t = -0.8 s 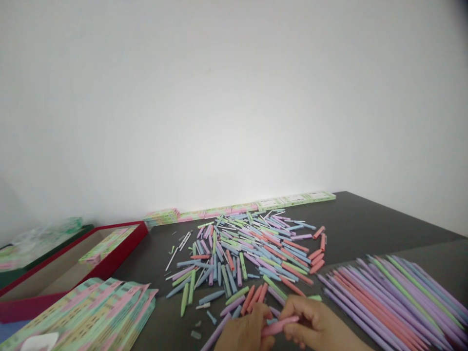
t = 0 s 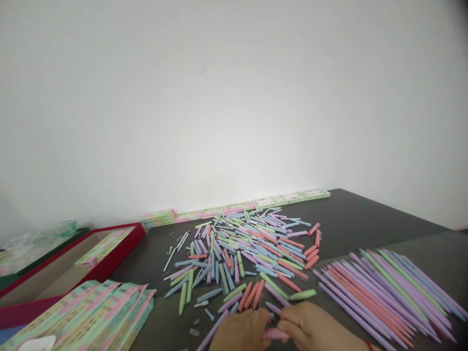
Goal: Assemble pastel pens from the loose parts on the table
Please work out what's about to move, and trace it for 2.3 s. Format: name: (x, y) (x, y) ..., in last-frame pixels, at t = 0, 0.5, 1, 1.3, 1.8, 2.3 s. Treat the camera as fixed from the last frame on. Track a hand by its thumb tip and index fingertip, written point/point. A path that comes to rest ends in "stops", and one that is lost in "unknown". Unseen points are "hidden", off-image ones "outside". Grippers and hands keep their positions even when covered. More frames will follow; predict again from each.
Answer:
left hand: (262, 336)/(265, 327) (266, 339)/(264, 330) (272, 339)/(264, 334) (276, 342)/(264, 336) (262, 341)/(259, 330) (262, 337)/(262, 334)
right hand: (282, 331)/(293, 346) (283, 335)/(289, 342) (283, 343)/(287, 340) (278, 342)/(289, 349) (277, 333)/outside (282, 337)/outside

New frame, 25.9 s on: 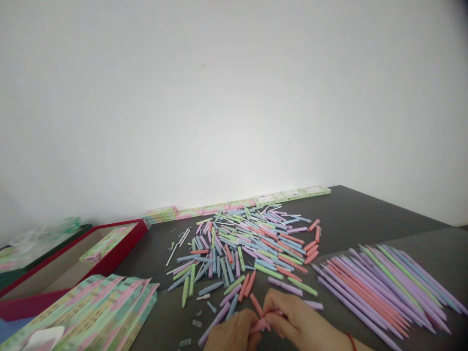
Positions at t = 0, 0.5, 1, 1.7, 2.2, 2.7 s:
pink pen: (263, 323) (266, 328) (268, 332) (268, 340) stops
right hand: (269, 319)/(268, 326) (273, 332)/(272, 337) (272, 344)/(269, 332) (273, 330)/(285, 349) (276, 349)/outside (271, 343)/outside

